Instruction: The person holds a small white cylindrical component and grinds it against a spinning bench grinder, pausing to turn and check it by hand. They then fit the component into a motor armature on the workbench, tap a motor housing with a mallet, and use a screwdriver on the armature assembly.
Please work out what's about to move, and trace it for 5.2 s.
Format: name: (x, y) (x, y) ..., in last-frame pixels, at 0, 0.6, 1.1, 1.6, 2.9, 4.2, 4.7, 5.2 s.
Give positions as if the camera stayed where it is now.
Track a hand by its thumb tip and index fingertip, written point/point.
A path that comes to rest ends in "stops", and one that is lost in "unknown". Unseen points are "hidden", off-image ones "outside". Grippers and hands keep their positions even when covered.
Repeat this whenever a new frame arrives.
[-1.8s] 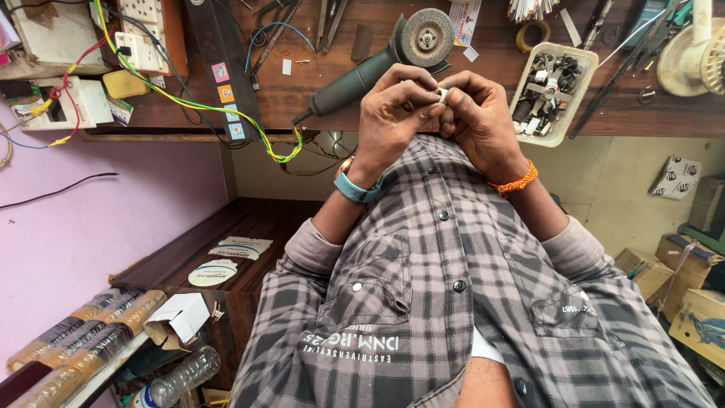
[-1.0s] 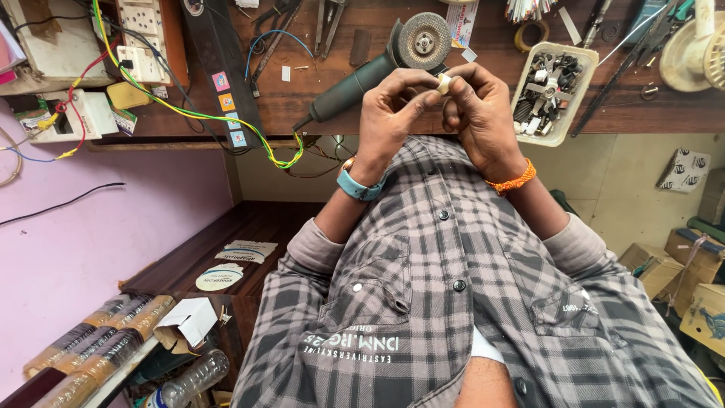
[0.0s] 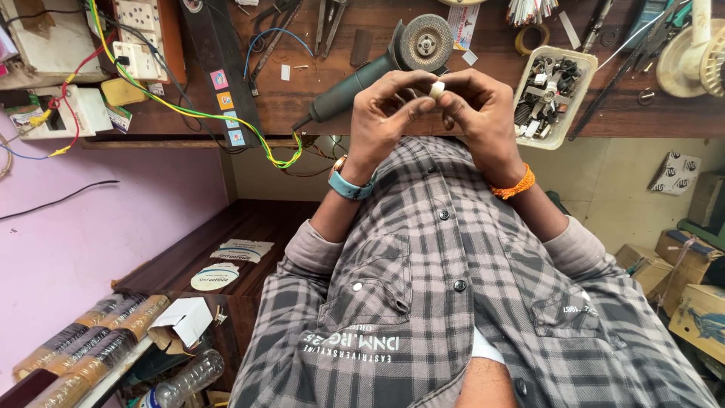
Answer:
small white cylindrical bushing: (437, 90) (463, 79) (506, 63) (490, 43) (461, 33) (463, 32) (460, 35) (458, 38)
left hand: (434, 104)/(432, 75) (401, 58)/(394, 26) (413, 89)/(386, 36) (415, 83)/(386, 38) (409, 85)/(389, 34) (413, 84)/(389, 34) stops
right hand: (439, 95)/(433, 84) (469, 86)/(460, 68) (502, 71)/(515, 50) (489, 50)/(496, 25) (464, 42)/(461, 22) (466, 40)/(462, 23) (472, 39)/(458, 31) (465, 45)/(454, 39)

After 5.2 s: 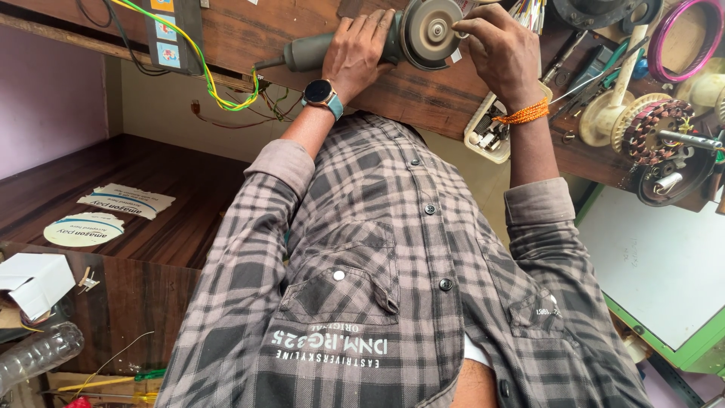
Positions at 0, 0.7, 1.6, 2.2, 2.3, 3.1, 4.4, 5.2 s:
small white cylindrical bushing: (461, 31) (525, 31) (468, 26) (466, 27) (472, 24) (473, 43) (466, 32) (465, 35)
left hand: (396, 63)/outside (393, 65)/outside (399, 64)/outside (388, 52)/outside (380, 43)/outside (386, 57)/(394, 5) (380, 50)/outside (382, 49)/outside
right hand: (464, 41)/(458, 30) (532, 30)/(527, 16) (463, 34)/(471, 16) (469, 33)/(471, 17) (474, 27)/(478, 10) (473, 51)/(478, 30) (465, 44)/(466, 23) (468, 42)/(463, 31)

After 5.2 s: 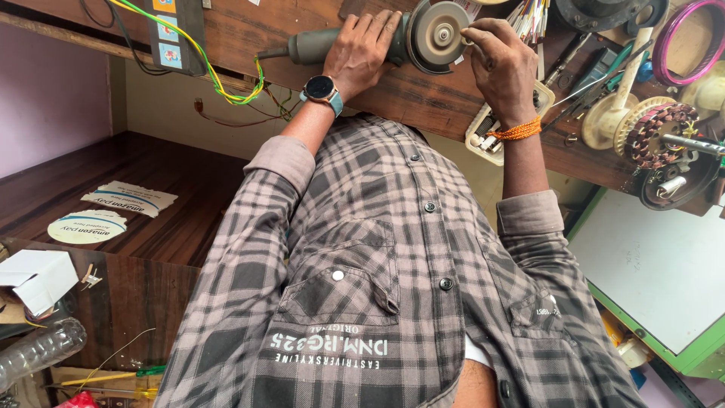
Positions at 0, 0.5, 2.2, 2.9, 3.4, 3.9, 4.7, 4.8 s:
small white cylindrical bushing: (467, 37) (467, 42) (468, 35) (471, 35) (469, 35) (469, 36) (563, 32) (556, 38)
right hand: (469, 44)/(465, 33) (466, 52)/(470, 34) (474, 43)/(472, 31) (473, 45)/(474, 25) (470, 43)/(471, 27) (474, 44)/(471, 33) (589, 34)/(553, 28) (585, 39)/(548, 41)

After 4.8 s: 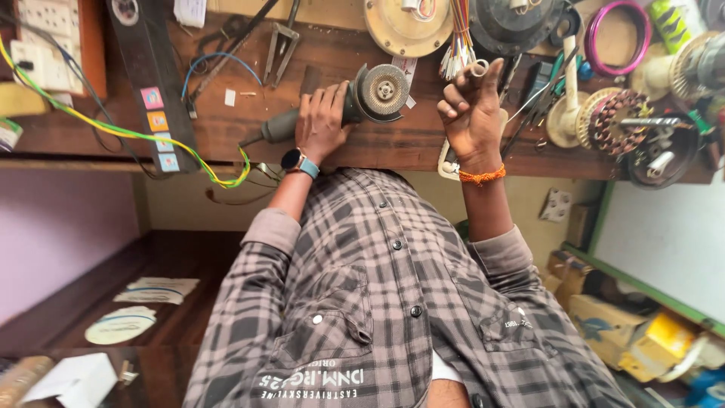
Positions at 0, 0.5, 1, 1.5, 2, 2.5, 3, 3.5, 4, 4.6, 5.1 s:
small white cylindrical bushing: (479, 69) (446, 95) (401, 134) (414, 134) (401, 151) (434, 168) (491, 193) (574, 218) (588, 225) (516, 182) (510, 162)
left hand: (351, 124)/(344, 80) (350, 130)/(339, 86) (391, 143)/(394, 117) (393, 151)/(395, 132) (392, 157)/(393, 139) (432, 174)/(433, 160) (475, 188)/(479, 183) (504, 191)/(504, 185) (570, 229)/(570, 216) (366, 164)/(360, 156) (345, 126)/(333, 83)
right hand: (503, 64)/(474, 73) (451, 99)/(447, 81) (406, 138)/(411, 116) (427, 140)/(408, 127) (414, 159)/(411, 135) (441, 176)/(438, 153) (496, 200)/(505, 184) (581, 229)/(577, 209) (605, 232)/(590, 217) (529, 185)/(524, 173) (521, 167)/(502, 153)

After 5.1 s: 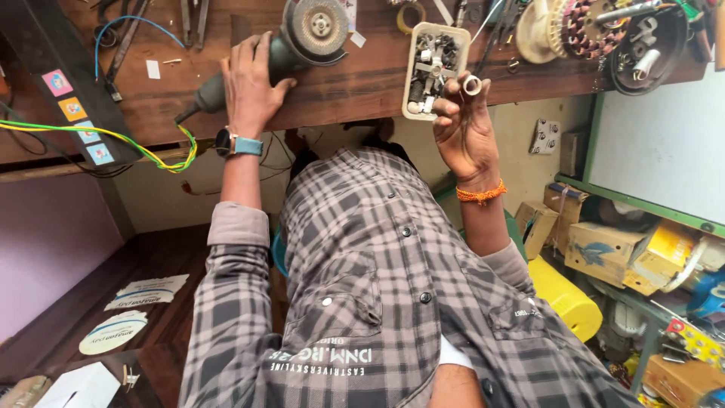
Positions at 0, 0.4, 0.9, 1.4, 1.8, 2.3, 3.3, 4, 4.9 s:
small white cylindrical bushing: (472, 85) (415, 48) outside (391, 7) (352, 14) stops
left hand: (293, 82)/(266, 33) (305, 78)/(272, 26) (306, 71)/(274, 28) (311, 69)/(270, 27) (314, 72)/(272, 27) (311, 70)/(274, 25) (294, 69)/(278, 21) (292, 65)/(277, 19) (289, 62)/(279, 17)
right hand: (486, 89)/(462, 76) (422, 55)/(420, 36) outside (393, 14)/outside (352, 29)/(348, 1) (357, 19)/outside (359, 21)/(351, 3) stops

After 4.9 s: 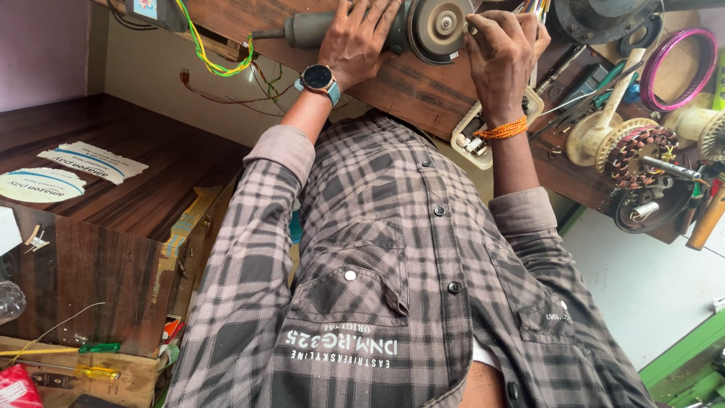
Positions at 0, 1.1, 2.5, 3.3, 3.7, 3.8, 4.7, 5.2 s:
small white cylindrical bushing: (470, 27) (469, 30) (471, 34) (531, 31) (510, 33) (514, 32) (503, 39) (492, 40)
left hand: (380, 32)/outside (385, 34)/outside (382, 30)/outside (393, 50)/outside (392, 51)/outside (392, 50)/outside (397, 50)/outside (398, 49)/outside
right hand: (468, 37)/(471, 19) (466, 39)/(470, 22) (469, 39)/(475, 21) (565, 21)/(525, 34) (532, 26)/(516, 20) (535, 25)/(519, 19) (513, 47)/(505, 23) (488, 51)/(501, 27)

